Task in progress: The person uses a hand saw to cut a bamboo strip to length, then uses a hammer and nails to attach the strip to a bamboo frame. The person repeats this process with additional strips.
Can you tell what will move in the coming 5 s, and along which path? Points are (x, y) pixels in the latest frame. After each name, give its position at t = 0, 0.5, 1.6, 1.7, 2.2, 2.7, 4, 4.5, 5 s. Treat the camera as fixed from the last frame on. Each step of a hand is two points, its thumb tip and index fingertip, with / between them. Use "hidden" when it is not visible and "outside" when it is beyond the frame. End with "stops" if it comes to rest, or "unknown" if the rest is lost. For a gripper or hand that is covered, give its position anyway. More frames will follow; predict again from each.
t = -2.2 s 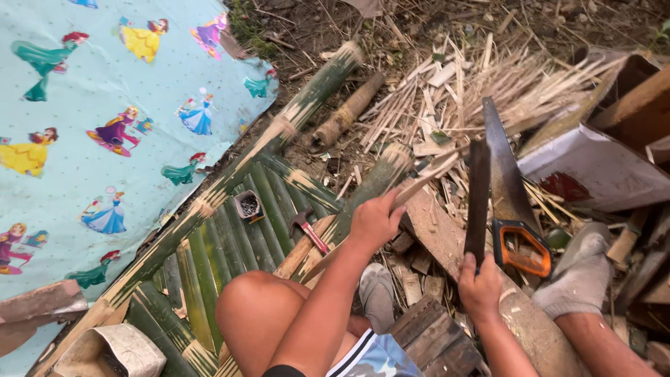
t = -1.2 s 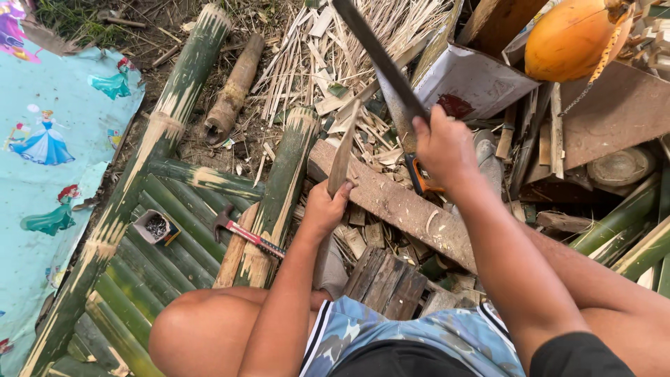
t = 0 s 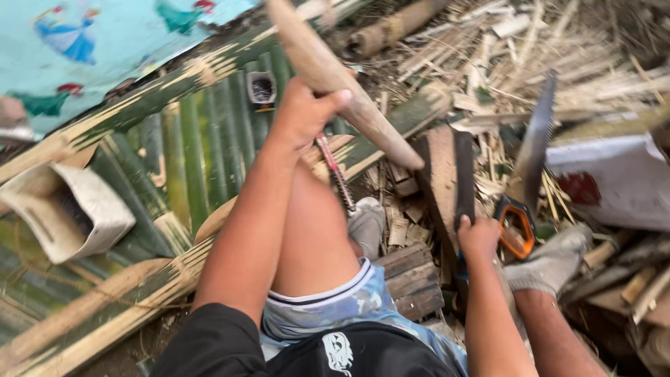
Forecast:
tapered pale bamboo strip: (337, 82) (210, 111) (160, 145) stops
machete with blue handle: (464, 199) (374, 199) (374, 199) (374, 199) hidden hidden hidden hidden hidden
red-handled claw hammer: (334, 171) (334, 171) (315, 90) (323, 90) (265, 167) (237, 193) (231, 189) (226, 189) (222, 188)
left hand: (341, 101)/(343, 86) (175, 128)/(183, 124) (233, 229)/(232, 223) (235, 233)/(235, 228) (212, 230)/(211, 224) (153, 230)/(149, 227) (113, 204)/(113, 201) (112, 209)/(106, 213) (114, 225)/(93, 218)
right hand: (463, 216)/(476, 218) (347, 193)/(352, 181) (310, 123)/(318, 120) (294, 116)/(306, 116) (266, 190)/(270, 177) (232, 214)/(227, 198) (222, 207)/(220, 194) stops

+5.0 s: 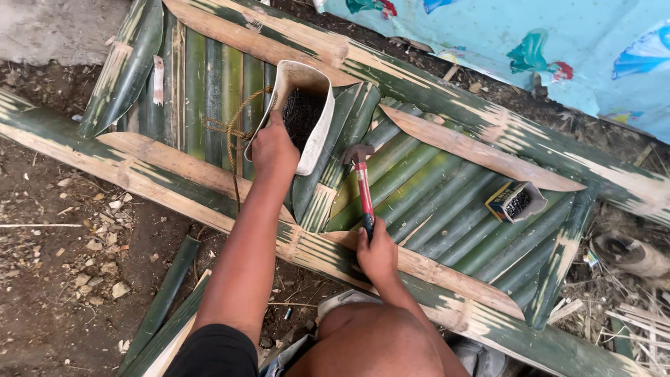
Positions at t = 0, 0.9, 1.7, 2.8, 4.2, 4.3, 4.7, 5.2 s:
tapered pale bamboo strip: (479, 152) (479, 152) (455, 165) (444, 141) (433, 159) stops
red-handled claw hammer: (365, 195) (376, 208) (567, 188) (540, 167) (525, 236) (526, 236) (516, 239) (516, 253)
left hand: (286, 143)/(280, 118) (296, 136)/(296, 130) (414, 168)/(419, 163) (422, 126)/(426, 119) (497, 185)/(505, 182) (498, 185)/(505, 182) (491, 185)/(501, 182) (492, 183)/(501, 180)
right hand: (364, 230)/(374, 217) (372, 237)/(380, 234) (537, 202)/(546, 206) (518, 183)/(528, 184) (522, 242)/(526, 247) (523, 243)/(527, 248) (520, 248)/(526, 239) (520, 248)/(522, 244)

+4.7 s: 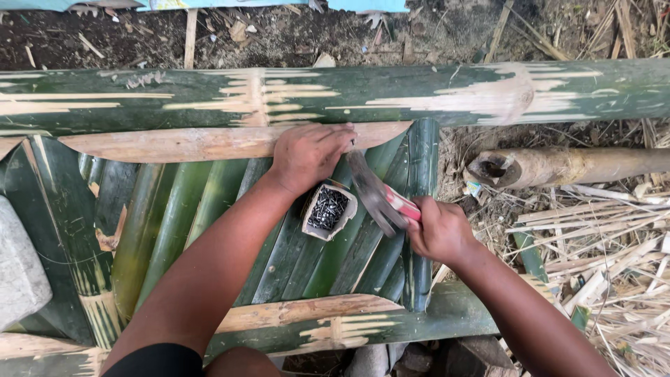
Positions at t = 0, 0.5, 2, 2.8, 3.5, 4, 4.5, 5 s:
red-handled claw hammer: (403, 205) (405, 228) (425, 207) (424, 197) (401, 170) (419, 214) (448, 205) (398, 160)
left hand: (340, 144)/(350, 135) (340, 141)/(350, 133) (332, 143)/(329, 115) (327, 147)/(329, 116) (322, 147)/(325, 116) (320, 145)/(324, 114) stops
right hand: (411, 217)/(416, 201) (408, 220)/(412, 209) (423, 214)/(430, 209) (424, 207)/(433, 202) (411, 189)/(421, 182) (423, 183)/(425, 178) (429, 182)/(435, 171) (402, 177)/(420, 170)

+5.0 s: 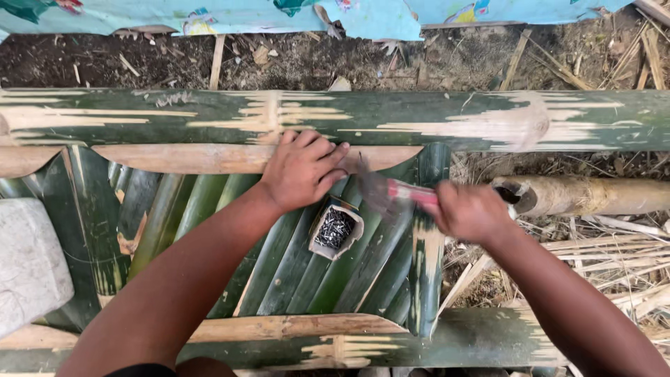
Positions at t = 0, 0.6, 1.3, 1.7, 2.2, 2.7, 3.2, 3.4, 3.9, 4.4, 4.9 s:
red-handled claw hammer: (419, 196) (416, 191) (440, 195) (426, 216) (406, 211) (414, 235) (226, 282) (167, 289) (187, 288) (179, 285) (176, 279)
left hand: (341, 175)/(347, 146) (339, 181)/(345, 152) (342, 187)/(346, 157) (331, 191)/(338, 164) (320, 197)/(332, 175) (334, 181)/(358, 170) (8, 299)/outside outside (74, 172)/(84, 169) outside/(1, 224) (4, 223)/(10, 217)
right hand: (422, 213)/(440, 207) (423, 207)/(437, 203) (429, 206)/(442, 201) (416, 232)/(425, 238) (403, 235)/(415, 246) (409, 257)/(411, 273) (226, 302)/(250, 311) (172, 307)/(201, 306) (185, 305)/(210, 302) (177, 303)/(204, 300) (176, 297)/(203, 294)

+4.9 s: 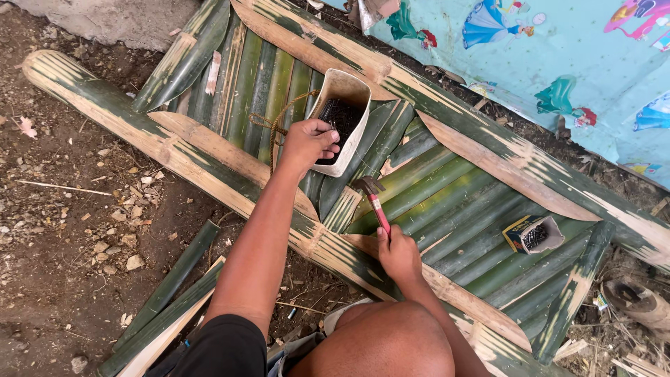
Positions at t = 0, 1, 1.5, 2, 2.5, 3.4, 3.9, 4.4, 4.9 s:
red-handled claw hammer: (382, 218) (454, 205) (442, 190) (452, 202) (443, 191) (465, 180) (481, 203) (470, 172) (506, 199)
left hand: (334, 133)/(335, 132) (422, 141)/(427, 137) (421, 144)/(427, 143) (422, 146)/(425, 146) (417, 148)/(424, 145) (414, 144)/(420, 123) stops
right hand: (380, 229)/(390, 237) (449, 211)/(447, 218) (439, 199)/(442, 205) (443, 206)/(446, 201) (439, 201)/(444, 207) (474, 195)/(477, 188) (481, 185)/(479, 182) (480, 181)/(482, 180) (489, 194)/(489, 184)

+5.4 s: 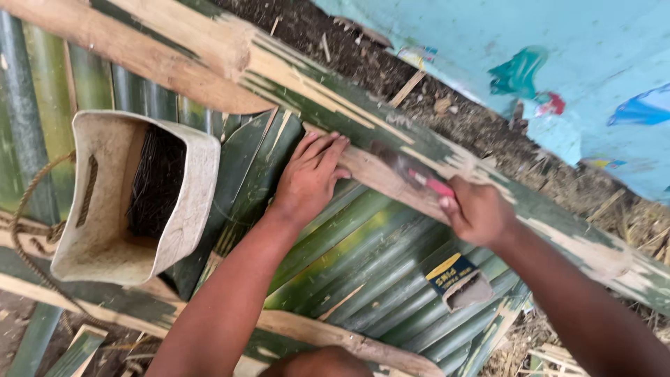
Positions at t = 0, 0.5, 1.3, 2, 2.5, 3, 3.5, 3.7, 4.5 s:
red-handled claw hammer: (437, 186) (445, 200) (411, 185) (500, 289) (447, 303) (429, 300) (445, 292) (454, 274) (442, 264)
small cardboard box of panel pins: (459, 282) (459, 282) (459, 282) (460, 282) (412, 290) (394, 285) (385, 296) (374, 300) (374, 300)
left hand: (346, 166)/(346, 139) (345, 165)/(345, 138) (329, 171)/(325, 140) (443, 311)/(441, 307) (411, 320)/(409, 315) (390, 321)/(389, 316) (404, 338)/(396, 327) (419, 314)/(420, 304) (420, 198)/(426, 197)
right hand: (450, 209)/(454, 201) (444, 206)/(442, 192) (412, 208)/(422, 225) (467, 295)/(472, 300) (425, 317)/(427, 318) (412, 317)/(412, 317) (441, 303)/(434, 309) (451, 289)/(443, 289) (436, 281)/(431, 280)

